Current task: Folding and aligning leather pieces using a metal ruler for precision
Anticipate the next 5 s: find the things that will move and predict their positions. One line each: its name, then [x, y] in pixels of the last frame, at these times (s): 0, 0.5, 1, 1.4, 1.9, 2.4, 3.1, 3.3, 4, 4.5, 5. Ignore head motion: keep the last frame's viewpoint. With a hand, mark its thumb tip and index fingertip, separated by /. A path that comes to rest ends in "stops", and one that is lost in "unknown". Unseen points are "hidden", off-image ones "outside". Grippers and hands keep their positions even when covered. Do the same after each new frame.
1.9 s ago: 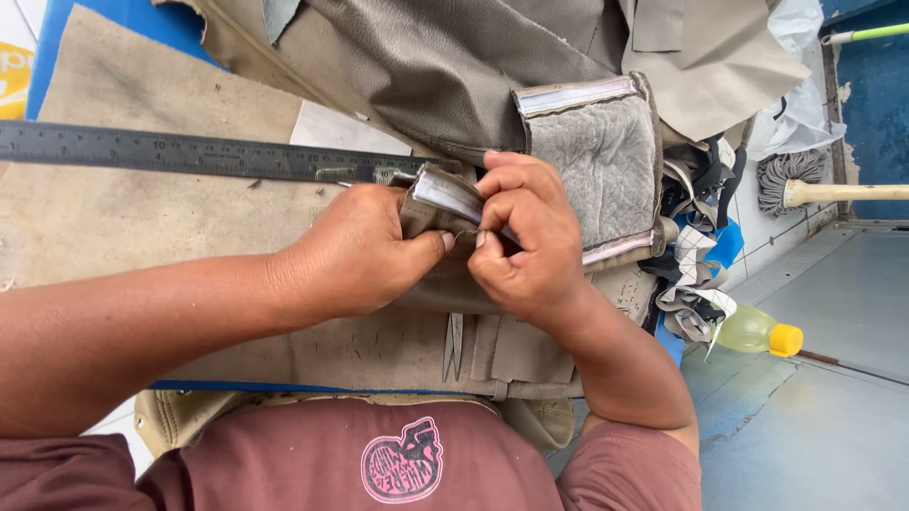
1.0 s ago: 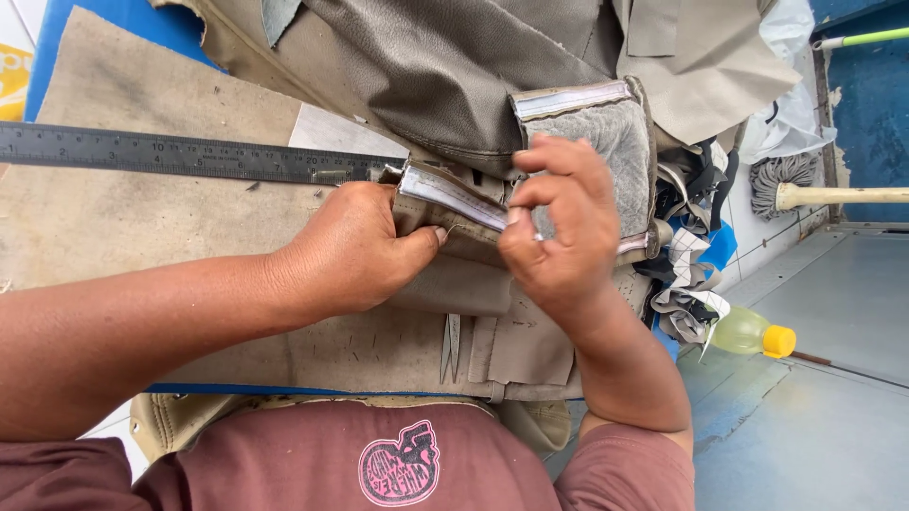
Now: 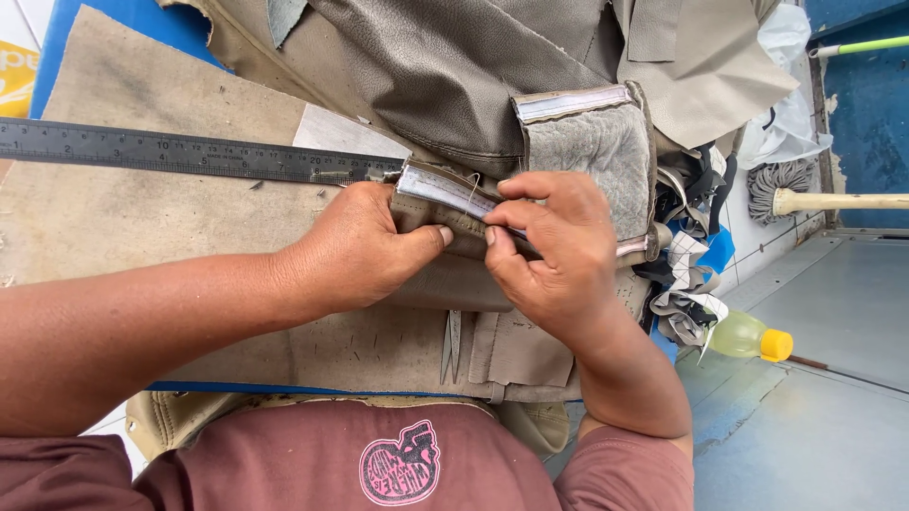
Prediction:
taupe leather panel with white zipper edge and grey lining: [457, 224] [446, 222] [447, 222] [443, 232] [446, 227] [445, 230] [459, 223] [454, 219] [453, 221] [463, 217] [471, 212]
left hand: [435, 226]/[426, 245] [441, 228]/[423, 253] [442, 234]/[417, 255] [446, 240]/[415, 267] [440, 242]/[396, 269] [437, 240]/[394, 270] [437, 226]/[408, 253] [433, 221]/[402, 253] [433, 220]/[402, 252] [428, 226]/[413, 247] [430, 197]/[429, 209]
right hand: [493, 223]/[490, 221] [468, 224]/[472, 237] [470, 230]/[475, 234] [467, 238]/[471, 251] [471, 239]/[475, 245] [476, 237]/[483, 244] [489, 233]/[492, 224] [484, 217]/[487, 225] [454, 243]/[471, 227] [493, 226]/[503, 175] [506, 214]/[521, 205]

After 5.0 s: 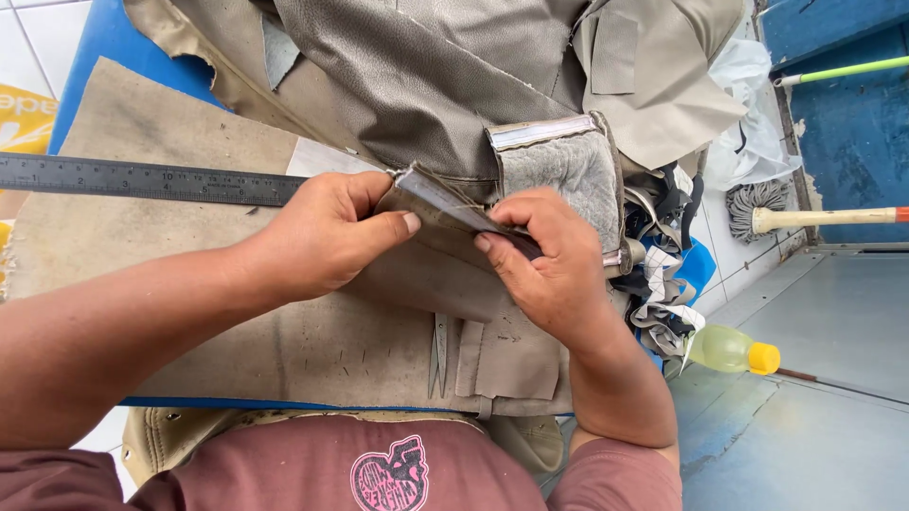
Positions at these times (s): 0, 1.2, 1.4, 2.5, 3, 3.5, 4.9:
taupe leather panel with white zipper edge and grey lining: [449, 230] [433, 234] [431, 236] [432, 242] [429, 235] stops
left hand: [411, 218]/[411, 229] [446, 253]/[446, 245] [445, 251]/[444, 251] [439, 250]/[444, 250] [441, 246]/[447, 249] [421, 246]/[428, 243] [437, 236]/[451, 223]
right hand: [480, 231]/[493, 222] [465, 236]/[454, 230] [464, 239]/[452, 229] [457, 248]/[457, 255] [461, 239]/[464, 246] [490, 223]/[488, 228] [470, 237]/[483, 215]

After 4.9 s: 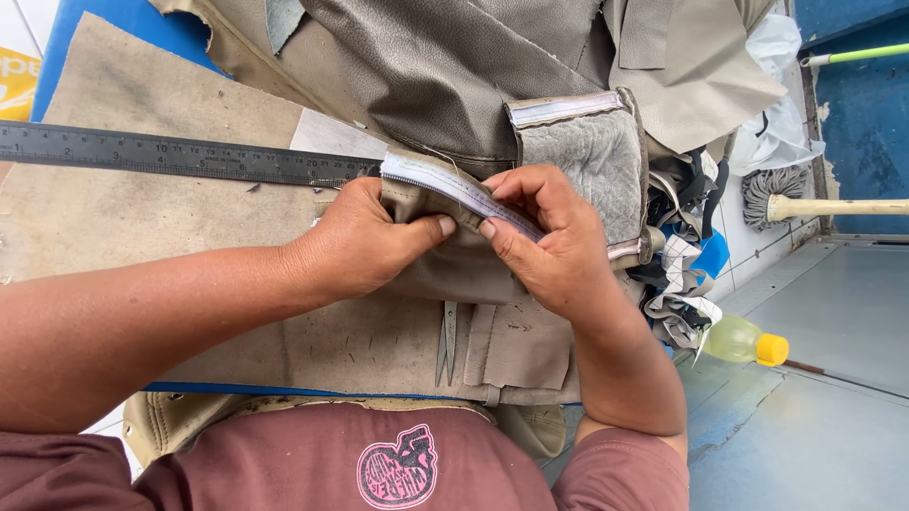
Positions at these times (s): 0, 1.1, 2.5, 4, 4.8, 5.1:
left hand: [452, 218]/[467, 205] [446, 243]/[421, 259] [441, 244]/[429, 261] [460, 213]/[469, 196] [443, 227]/[449, 229] [439, 229]/[439, 237]
right hand: [488, 220]/[503, 197] [473, 234]/[477, 239] [474, 239]/[476, 240] [506, 218]/[512, 224] [503, 213]/[510, 221] [468, 228]/[479, 212]

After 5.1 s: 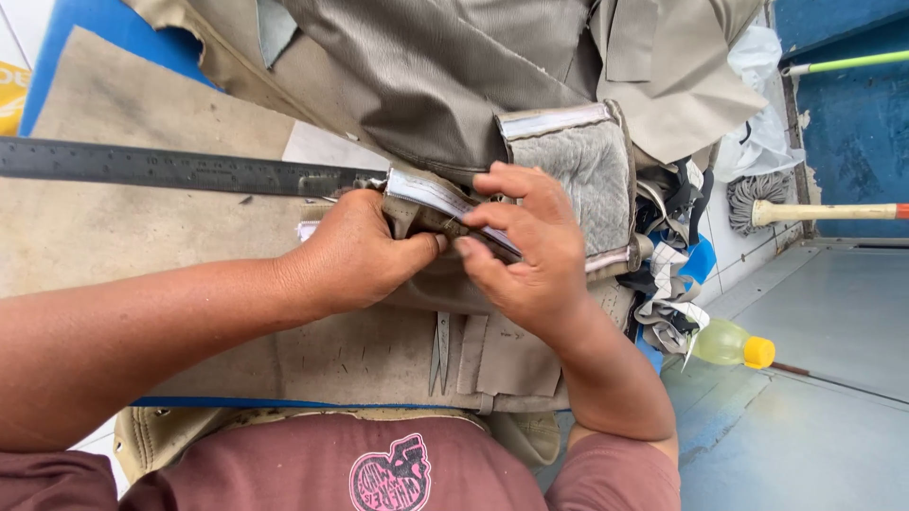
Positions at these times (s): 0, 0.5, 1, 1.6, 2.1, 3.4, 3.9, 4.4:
taupe leather panel with white zipper edge and grey lining: [446, 224] [446, 229] [438, 216] [427, 221] [439, 229] stops
left hand: [429, 238]/[429, 246] [430, 241]/[434, 246] [445, 216]/[455, 213] [450, 230]/[454, 234] [445, 227]/[460, 218] [436, 236]/[440, 236] [435, 230]/[452, 226] [439, 234]/[453, 225]
right hand: [457, 238]/[468, 222] [494, 208]/[492, 214] [472, 230]/[469, 225] [445, 258]/[456, 183] [487, 239]/[482, 226] [478, 234]/[472, 231] [472, 233]/[471, 232] [489, 230]/[480, 223]

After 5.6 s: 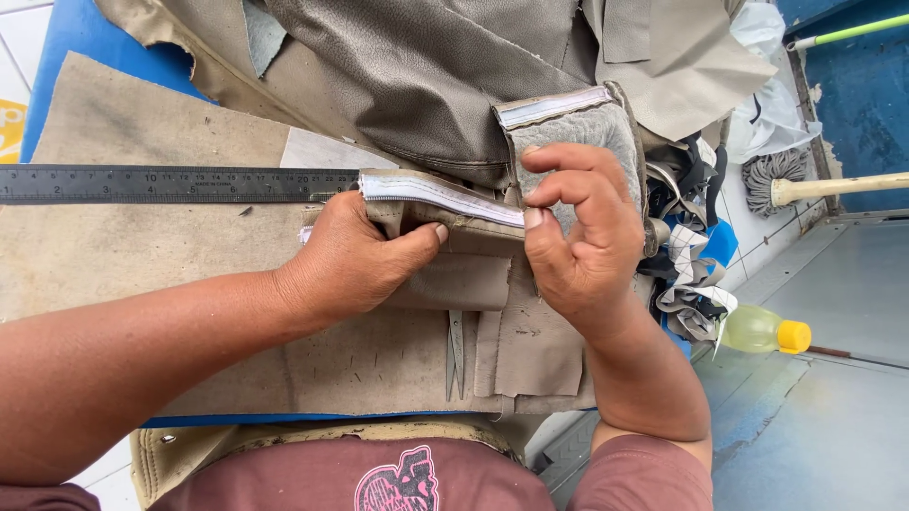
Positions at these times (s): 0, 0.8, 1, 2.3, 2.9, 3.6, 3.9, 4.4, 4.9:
right hand: [533, 204]/[532, 203] [541, 218]/[537, 221] [563, 194]/[564, 189] [491, 222]/[483, 217] [494, 215]/[492, 223] [482, 219]/[482, 227] [501, 221]/[499, 213] [481, 231]/[484, 204] [509, 183]/[508, 183]

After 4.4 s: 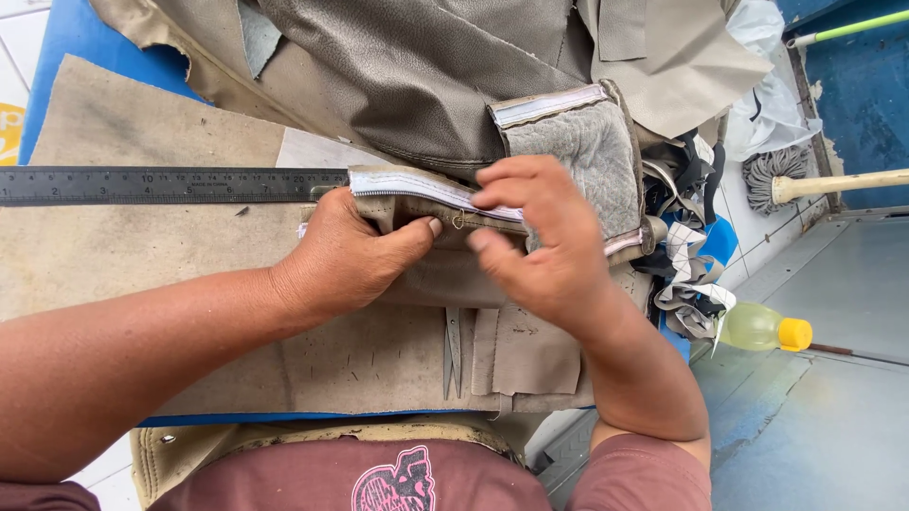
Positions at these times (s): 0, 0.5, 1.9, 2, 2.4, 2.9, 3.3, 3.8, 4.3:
taupe leather panel with white zipper edge and grey lining: [438, 216] [432, 209] [430, 242] [434, 243] [449, 224] [431, 222] [433, 217] [424, 212] [415, 217]
left hand: [442, 215]/[451, 203] [432, 209]/[441, 198] [421, 290]/[430, 278] [433, 301]/[441, 270] [431, 240]/[441, 205] [448, 246]/[455, 211] [435, 230]/[444, 202] [445, 223]/[448, 192] [448, 228]/[437, 228]
right hand: [476, 228]/[478, 201] [504, 180]/[503, 181] [475, 273]/[502, 185] [478, 244]/[495, 227] [521, 208]/[525, 196] [465, 215]/[472, 197] [510, 201]/[501, 197] [463, 222]/[457, 219] [451, 224]/[454, 229]

